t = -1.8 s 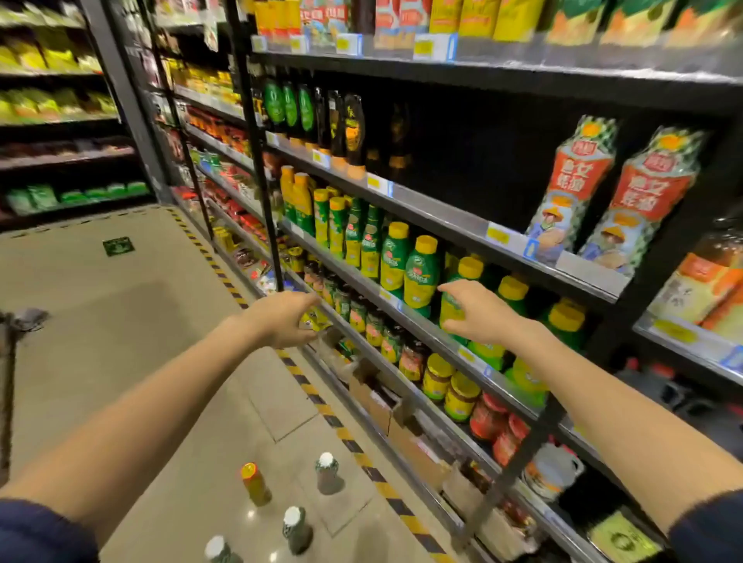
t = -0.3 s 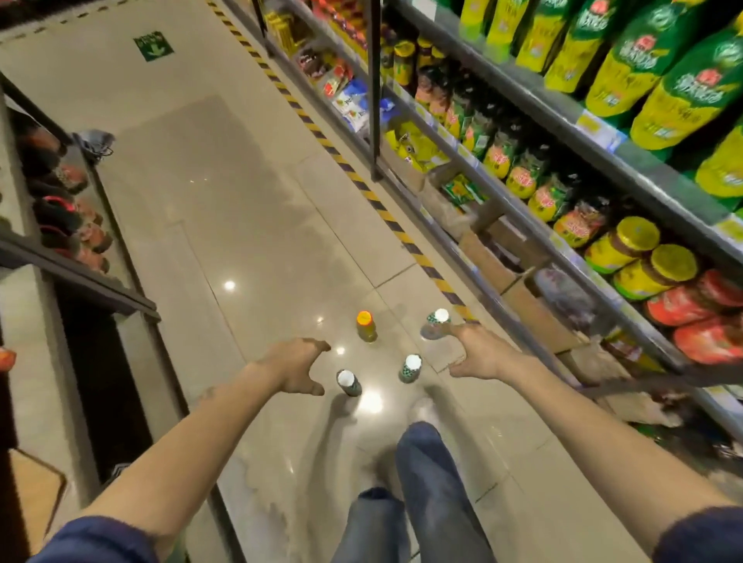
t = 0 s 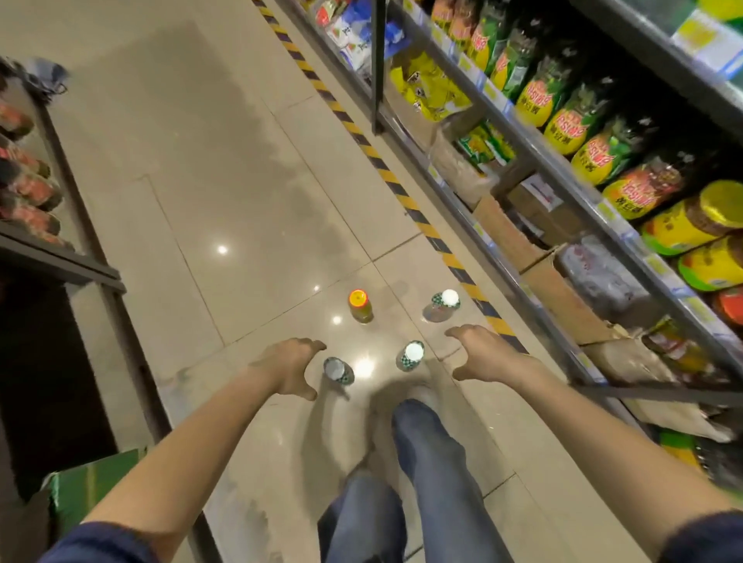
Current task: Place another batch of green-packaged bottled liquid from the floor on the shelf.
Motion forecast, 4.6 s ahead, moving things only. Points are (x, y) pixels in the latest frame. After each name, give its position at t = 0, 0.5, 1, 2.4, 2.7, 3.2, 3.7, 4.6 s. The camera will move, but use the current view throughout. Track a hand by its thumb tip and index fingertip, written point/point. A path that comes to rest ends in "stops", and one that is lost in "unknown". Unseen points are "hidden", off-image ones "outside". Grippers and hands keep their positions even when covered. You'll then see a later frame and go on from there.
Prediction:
green checkered oyster sauce bottle: (410, 356) (410, 356) (410, 356) (403, 335) (421, 315) (539, 254) outside hidden
green checkered oyster sauce bottle: (339, 371) (339, 371) (343, 371) (336, 331) (340, 314) (389, 225) outside hidden
left hand: (318, 394)/(324, 341) (329, 385)/(340, 352) (335, 377)/(340, 360) (325, 323)/(314, 317) (327, 299)/(315, 294) (391, 164)/(349, 168) unknown
right hand: (451, 373)/(446, 326) (428, 358)/(422, 325) (426, 367)/(420, 333) (396, 329)/(410, 319) (416, 296)/(432, 293) (554, 197)/(571, 206) unknown

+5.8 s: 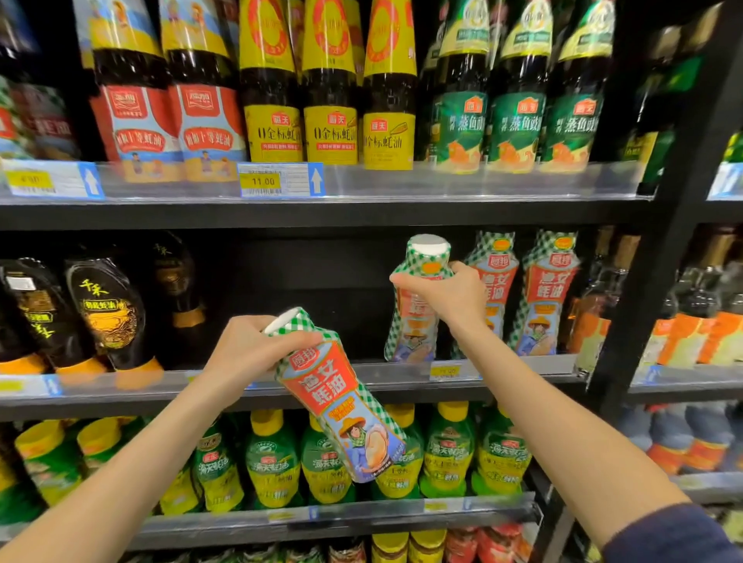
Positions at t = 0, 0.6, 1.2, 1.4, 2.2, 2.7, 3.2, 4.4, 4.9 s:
green checkered oyster sauce bottle: (337, 397) (339, 405) (342, 403) (342, 402) (348, 393) (339, 396) (335, 357) (361, 295) (361, 294)
left hand: (322, 333)/(308, 341) (323, 347)/(312, 352) (328, 350)/(317, 354) (330, 349)/(316, 355) (337, 337)/(324, 340) (329, 338)/(314, 343) (341, 316)/(323, 318) (378, 269)/(361, 254) (371, 281)/(350, 261)
right hand: (390, 269)/(427, 271) (392, 256)/(427, 258) (388, 310)/(438, 286) (393, 313)/(440, 288) (402, 317)/(439, 305) (403, 309)/(455, 288) (321, 406)/(369, 347) (336, 327)/(377, 310) (343, 320)/(382, 305)

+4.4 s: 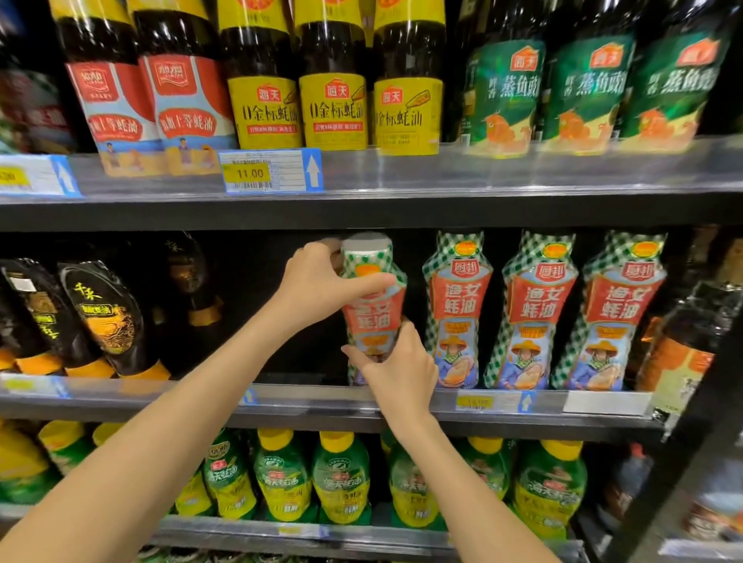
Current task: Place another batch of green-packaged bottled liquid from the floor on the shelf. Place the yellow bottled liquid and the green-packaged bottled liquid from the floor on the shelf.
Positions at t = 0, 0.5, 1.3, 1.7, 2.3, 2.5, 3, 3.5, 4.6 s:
left hand: (392, 279)/(373, 258) (387, 290)/(364, 264) (381, 349)/(372, 329) (382, 349)/(368, 327) (327, 388)/(326, 347) (298, 428)/(303, 383) outside/(193, 558) outside unknown
right hand: (345, 341)/(396, 321) (353, 334)/(402, 315) (383, 352)/(411, 324) (384, 354)/(411, 327) (390, 358)/(409, 331) (387, 397)/(390, 362) outside/(351, 495) outside outside

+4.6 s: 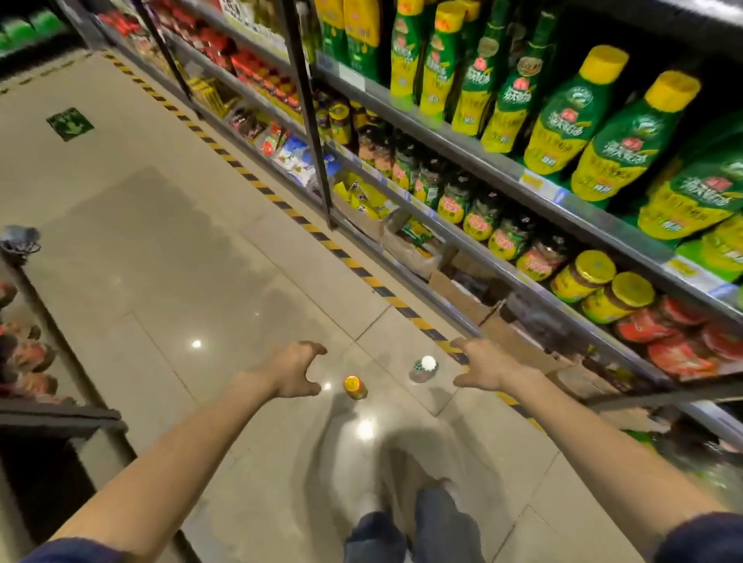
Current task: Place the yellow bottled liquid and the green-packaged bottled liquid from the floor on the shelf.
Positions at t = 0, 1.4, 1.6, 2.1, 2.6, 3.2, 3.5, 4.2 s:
green checkered oyster sauce bottle: (424, 369) (424, 369) (424, 369) (425, 370) (424, 364) (484, 298) (585, 234) outside
yellow bottle with orange cap: (354, 387) (358, 382) (358, 376) (353, 364) (353, 361) (390, 299) (432, 233) outside
left hand: (321, 381)/(324, 342) (361, 395)/(355, 375) (362, 379)/(352, 368) (345, 352)/(339, 355) (347, 348)/(338, 350) (392, 265)/(371, 265) (445, 163)/(410, 164) outside
right hand: (452, 381)/(452, 341) (429, 387)/(440, 361) (429, 387)/(439, 361) (419, 381)/(429, 363) (417, 356)/(430, 352) (479, 267)/(494, 274) (592, 174)/(599, 193) outside

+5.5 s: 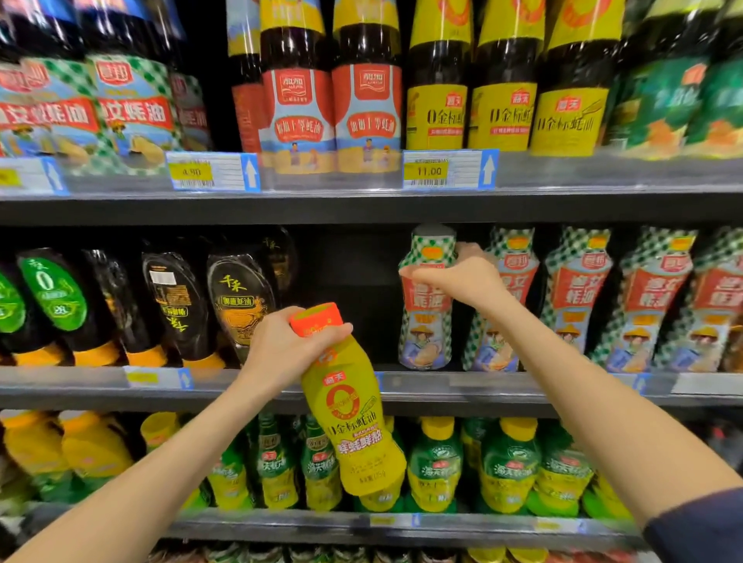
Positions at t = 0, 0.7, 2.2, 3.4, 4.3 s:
yellow bottle with orange cap: (347, 402) (348, 408) (337, 357) (368, 298) (369, 299)
left hand: (351, 327)/(329, 330) (354, 338)/(335, 334) (361, 306)/(330, 296) (395, 252)/(369, 260) (372, 341)/(365, 314)
right hand: (401, 269)/(432, 265) (392, 322)/(458, 297) (318, 405)/(372, 350) (340, 324)/(393, 301) (358, 352)/(385, 332)

